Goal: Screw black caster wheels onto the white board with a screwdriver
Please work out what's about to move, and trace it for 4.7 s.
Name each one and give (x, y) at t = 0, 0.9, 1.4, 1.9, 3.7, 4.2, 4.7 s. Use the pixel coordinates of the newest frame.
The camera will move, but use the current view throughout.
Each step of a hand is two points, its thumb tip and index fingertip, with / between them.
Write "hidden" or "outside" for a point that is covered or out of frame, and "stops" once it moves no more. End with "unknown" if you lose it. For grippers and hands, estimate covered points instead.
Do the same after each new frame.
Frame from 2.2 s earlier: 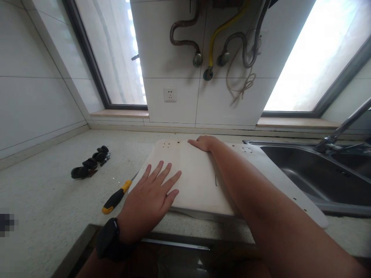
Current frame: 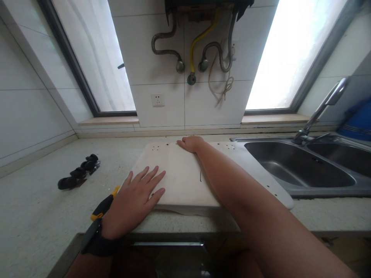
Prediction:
white board with drilled holes: (200, 169) (198, 168) (186, 171) (186, 173) (190, 164) (181, 162) (181, 163)
left hand: (163, 190)/(165, 172) (145, 160)/(143, 155) (129, 172)/(132, 162) (135, 189)/(128, 172) (131, 175)/(141, 175) (137, 175)/(143, 167) (138, 179)/(144, 169)
right hand: (176, 144)/(183, 143) (173, 143)/(180, 146) (164, 146)/(164, 138) (196, 223)/(189, 192) (227, 171)/(225, 156) unknown

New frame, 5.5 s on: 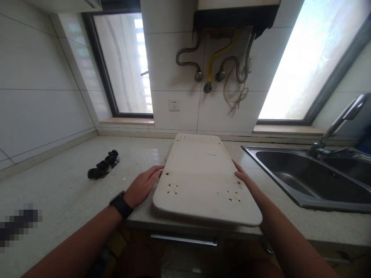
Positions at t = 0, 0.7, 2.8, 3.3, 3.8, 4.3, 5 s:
black caster wheel: (94, 173) (94, 173) (92, 169) (94, 168) (121, 161) (155, 170) (170, 180)
left hand: (161, 172)/(168, 167) (162, 174)/(166, 167) (101, 168)/(94, 168) (101, 169)/(95, 165) (122, 158)/(126, 154) (151, 166)/(159, 158) (165, 182)/(171, 169)

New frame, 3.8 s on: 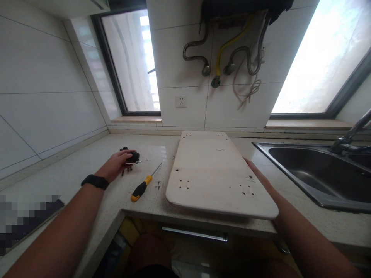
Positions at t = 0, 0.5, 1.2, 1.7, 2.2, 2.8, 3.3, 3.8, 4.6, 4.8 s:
black caster wheel: (133, 157) (165, 165) (181, 176) (182, 176) (188, 175) (188, 177) (190, 179) (193, 181) stops
left hand: (134, 154)/(136, 151) (161, 161)/(169, 154) (175, 178)/(181, 165) (178, 177)/(181, 165) (180, 176)/(182, 163) (179, 176)/(178, 164) (184, 179)/(176, 164) (182, 181)/(177, 165) (174, 174)/(178, 164) (173, 173)/(178, 164)
right hand: (248, 164)/(239, 158) (248, 163)/(239, 159) (248, 163)/(238, 157) (245, 166)/(234, 158) (244, 162)/(235, 156) (204, 166)/(203, 156) (189, 180)/(189, 172) (192, 181)/(193, 173) (193, 187)/(193, 176) (191, 192)/(192, 180)

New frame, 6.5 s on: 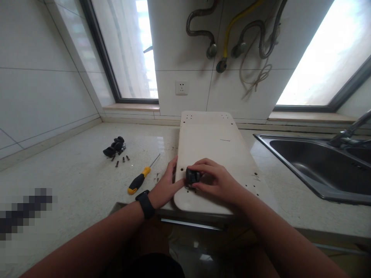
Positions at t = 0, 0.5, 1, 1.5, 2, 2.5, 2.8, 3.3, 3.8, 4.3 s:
black caster wheel: (192, 178) (192, 181) (191, 182) (192, 177) (194, 163) stops
left hand: (188, 178)/(179, 155) (190, 183)/(179, 154) (190, 183)/(179, 154) (186, 177)/(178, 154) (179, 166)/(177, 152) stops
right hand: (195, 185)/(187, 169) (196, 190)/(186, 173) (196, 191)/(186, 175) (199, 186)/(187, 169) (200, 172)/(191, 154) stops

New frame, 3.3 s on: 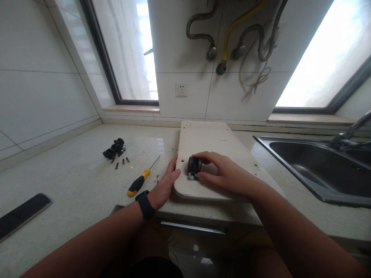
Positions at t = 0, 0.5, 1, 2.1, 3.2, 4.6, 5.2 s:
left hand: (179, 168)/(178, 154) (179, 168)/(178, 154) (179, 168)/(179, 154) (168, 153)/(173, 151) (122, 156)/(119, 155) (142, 145)/(141, 144) (154, 148)/(156, 145)
right hand: (200, 175)/(191, 159) (200, 175)/(192, 160) (200, 174)/(192, 159) (292, 170)/(296, 164) (275, 180)/(275, 178) (269, 222)/(269, 214) (123, 215)/(116, 191)

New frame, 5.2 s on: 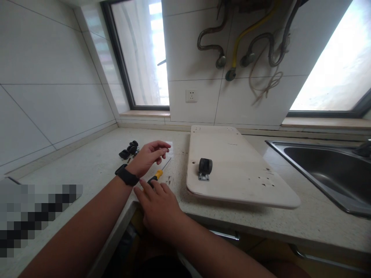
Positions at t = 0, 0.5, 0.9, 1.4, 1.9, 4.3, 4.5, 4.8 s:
yellow and black screwdriver: (157, 177) (154, 178) (156, 177) (200, 221) (296, 236) hidden (304, 240) (312, 194)
small metal screw: hidden hidden hidden hidden (210, 191) (210, 189) (209, 189) (218, 181)
left hand: (168, 150)/(170, 147) (172, 154)/(173, 151) (172, 155)/(173, 152) (173, 156)/(175, 154) (209, 188)/(210, 185) (211, 191)/(210, 186) (208, 191)/(210, 182) (194, 189)/(197, 178)
right hand: (141, 209)/(135, 188) (146, 201)/(150, 197) (158, 188)/(152, 182) (216, 226)/(209, 220) (313, 247)/(326, 242) unknown

